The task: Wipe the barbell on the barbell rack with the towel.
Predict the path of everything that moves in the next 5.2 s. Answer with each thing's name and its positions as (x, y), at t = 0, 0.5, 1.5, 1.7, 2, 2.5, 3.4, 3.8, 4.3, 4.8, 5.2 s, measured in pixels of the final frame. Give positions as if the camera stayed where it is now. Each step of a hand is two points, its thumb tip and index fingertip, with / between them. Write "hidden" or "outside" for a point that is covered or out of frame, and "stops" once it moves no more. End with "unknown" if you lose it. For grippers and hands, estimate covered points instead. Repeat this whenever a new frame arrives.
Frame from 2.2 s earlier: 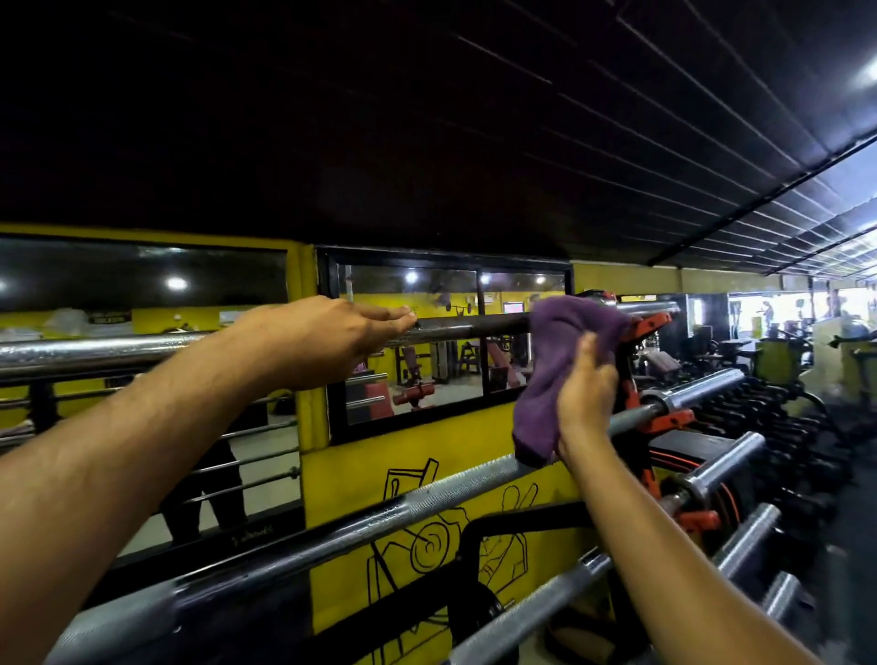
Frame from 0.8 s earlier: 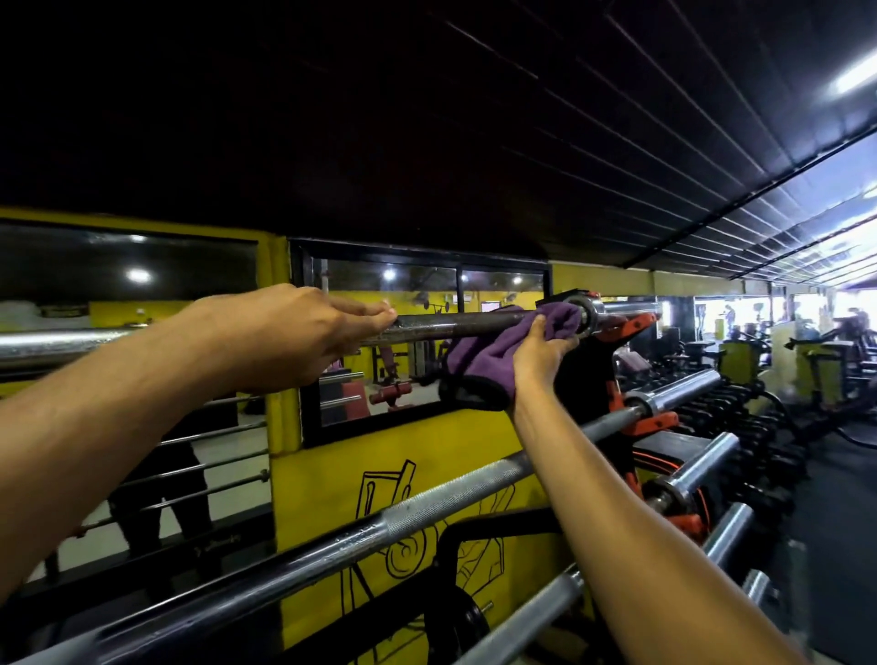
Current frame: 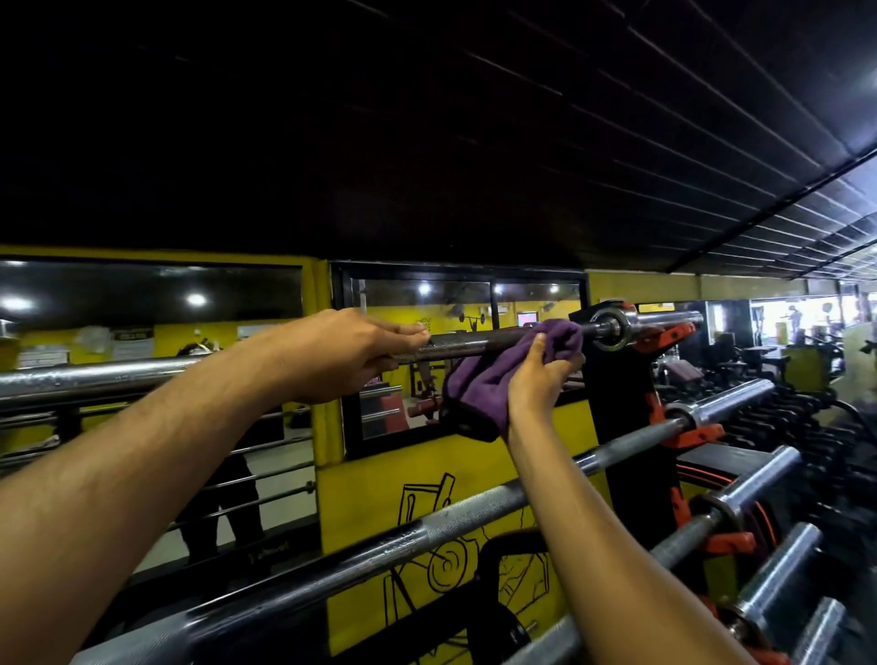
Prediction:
purple towel: (499, 376) (477, 392) (547, 494) (544, 463) (558, 479) (490, 351) (432, 367) (392, 374) (406, 369) (337, 372) (296, 378)
left hand: (404, 355)/(446, 321) (406, 356)/(447, 324) (452, 359)/(437, 353) (510, 441)/(497, 441) (521, 411)/(523, 413) (508, 355)/(496, 358) (276, 343)/(235, 318) (273, 361)/(228, 317) (284, 367)/(245, 313) outside outside
right hand: (540, 337)/(558, 343) (510, 339)/(533, 338) (511, 416)/(490, 391) (514, 384)/(493, 376) (537, 416)/(534, 410) (482, 323)/(470, 298) (432, 365)/(394, 316) (378, 363)/(357, 322) (395, 342)/(369, 319) (283, 334)/(286, 332) (264, 352)/(249, 331)

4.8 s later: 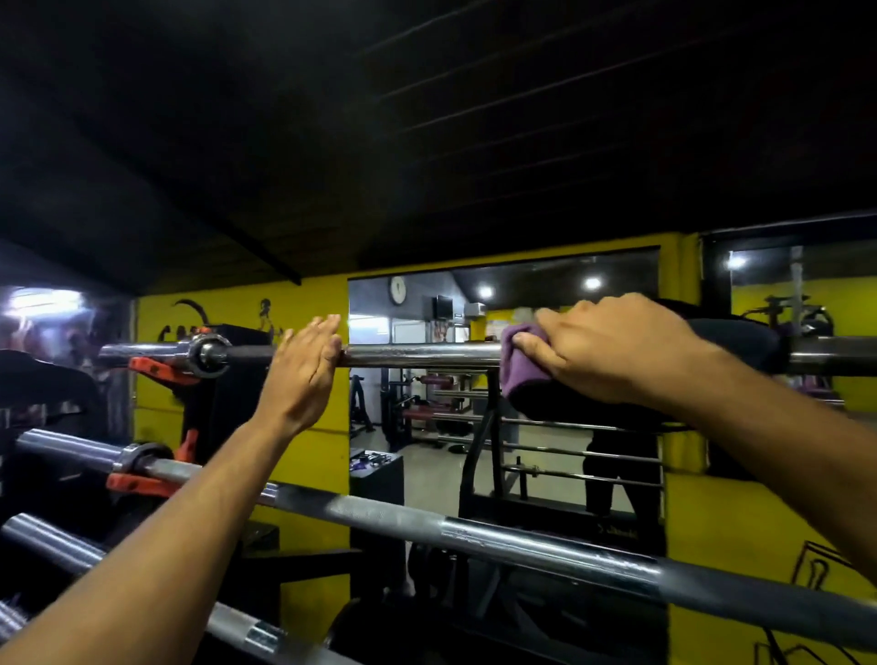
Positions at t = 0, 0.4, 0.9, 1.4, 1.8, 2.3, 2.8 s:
purple towel: (569, 370) (517, 371) (493, 373) (471, 329) (385, 360) (360, 359) (336, 368)
left hand: (335, 336)/(335, 314) (325, 349)/(337, 322) (323, 365)/(337, 325) (304, 368)/(324, 325) (301, 364)/(322, 328) (284, 366)/(314, 338) (287, 381)/(289, 316)
right hand: (507, 332)/(532, 328) (477, 347)/(498, 327) (452, 358)/(485, 335) (430, 298)/(459, 295) (352, 345)/(380, 340) (339, 343)/(360, 339) (324, 353)/(345, 346)

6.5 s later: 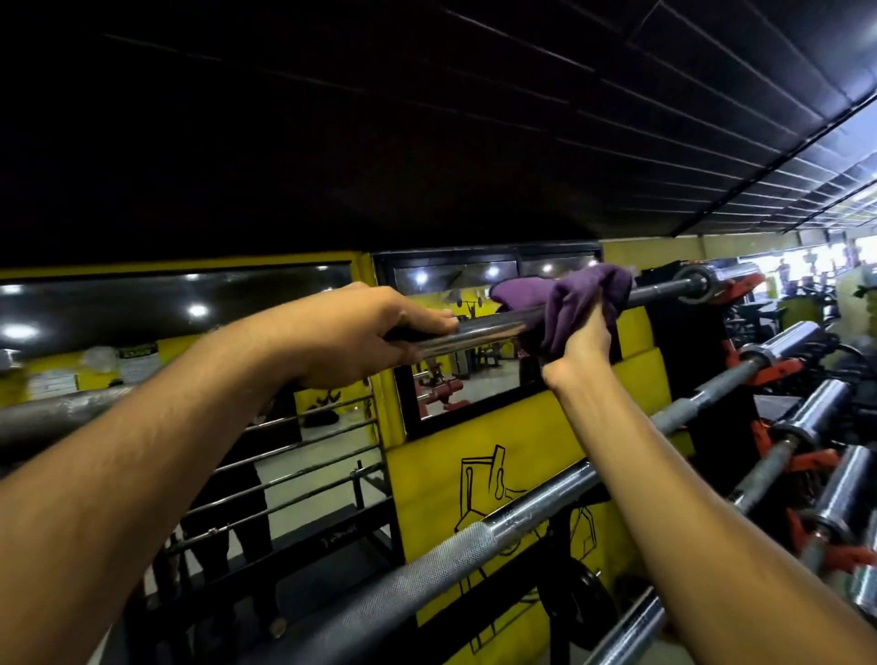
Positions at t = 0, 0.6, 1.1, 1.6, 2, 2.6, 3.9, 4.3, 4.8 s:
purple towel: (565, 302) (491, 310) (475, 318) (462, 327) (433, 322) (433, 319) (90, 385) (143, 375) (116, 385)
left hand: (421, 352)/(471, 315) (335, 364)/(392, 325) (332, 363)/(382, 325) (284, 379)/(356, 331) (106, 413)/(180, 359) (107, 409)/(168, 361) outside outside unknown
right hand: (591, 291)/(566, 294) (517, 301)/(500, 322) (499, 295)/(485, 316) (482, 291)/(456, 314) (442, 302)/(444, 336) (440, 298)/(450, 335) (30, 383)/(145, 382) (69, 339)/(165, 370) (52, 346)/(144, 367)

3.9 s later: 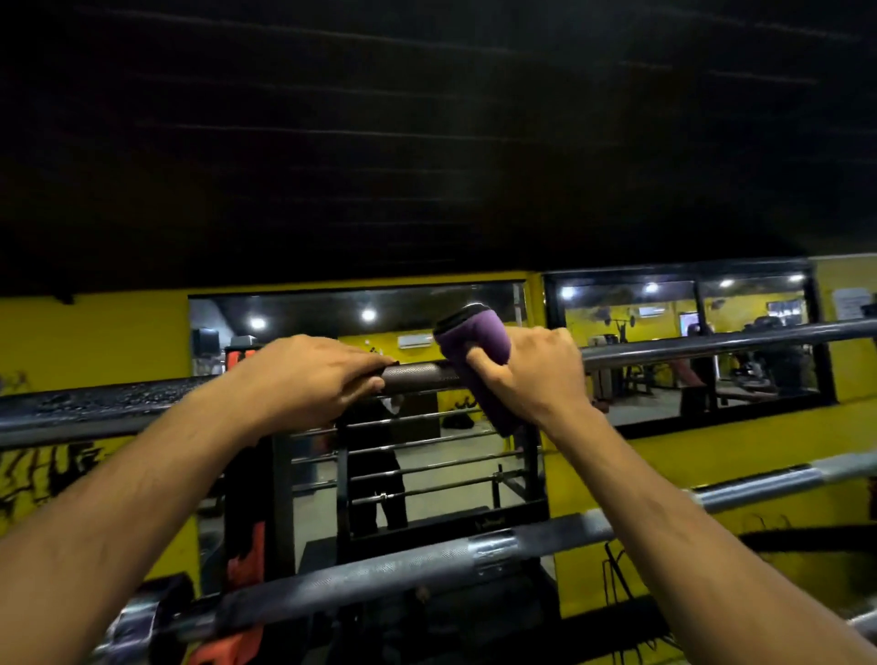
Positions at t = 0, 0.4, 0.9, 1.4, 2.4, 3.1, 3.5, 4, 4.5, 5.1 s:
purple towel: (482, 357) (500, 354) (495, 357) (409, 389) (547, 560) hidden hidden hidden hidden hidden
left hand: (391, 374)/(413, 342) (386, 376)/(407, 346) (316, 384)/(328, 324) (305, 390)/(329, 328) outside/(380, 561) unknown
right hand: (474, 352)/(495, 359) (481, 333)/(502, 354) (485, 336)/(496, 350) (406, 367)/(429, 368) (557, 548)/(560, 562) unknown

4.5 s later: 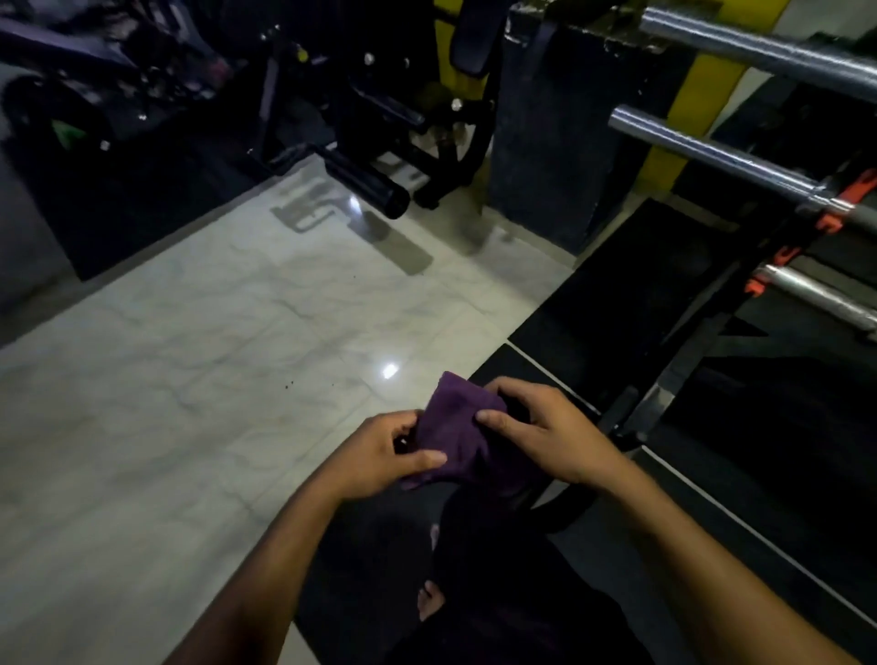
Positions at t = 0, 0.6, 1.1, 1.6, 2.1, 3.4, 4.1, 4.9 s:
purple towel: (463, 436) (603, 266) (723, 195) outside hidden outside hidden hidden
left hand: (447, 449)/(451, 424) (588, 292)/(597, 272) (691, 138)/(708, 126) outside unknown
right hand: (477, 411)/(480, 416) (620, 249)/(578, 266) (791, 172)/(753, 177) outside unknown

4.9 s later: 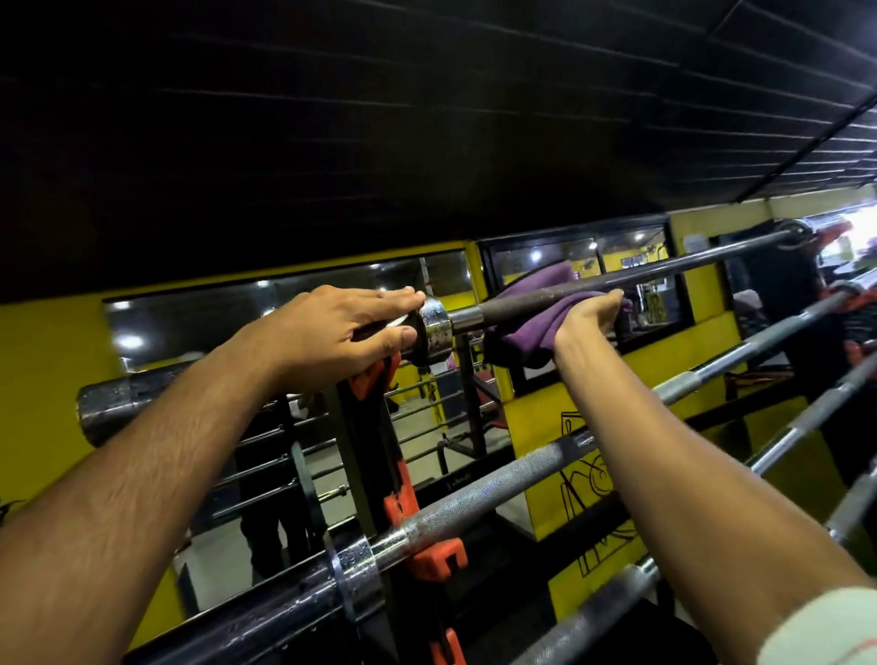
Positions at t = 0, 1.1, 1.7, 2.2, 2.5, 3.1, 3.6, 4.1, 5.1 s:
purple towel: (540, 317) (515, 355) (484, 385) (459, 327) (446, 327) (444, 319) (458, 432) (438, 416) (446, 386)
left hand: (413, 327)/(427, 291) (409, 327)/(425, 290) (406, 318)/(417, 286) (308, 352)/(329, 307) (309, 349)/(329, 303) (309, 349)/(330, 307) (307, 350)/(326, 308) stops
right hand: (618, 287)/(579, 301) (522, 297)/(531, 298) (518, 295)/(537, 286) (372, 301)/(399, 310) (376, 293)/(395, 301) (404, 315)/(389, 299) (467, 383)/(445, 392) (467, 342)/(444, 359) (467, 328)/(463, 311)

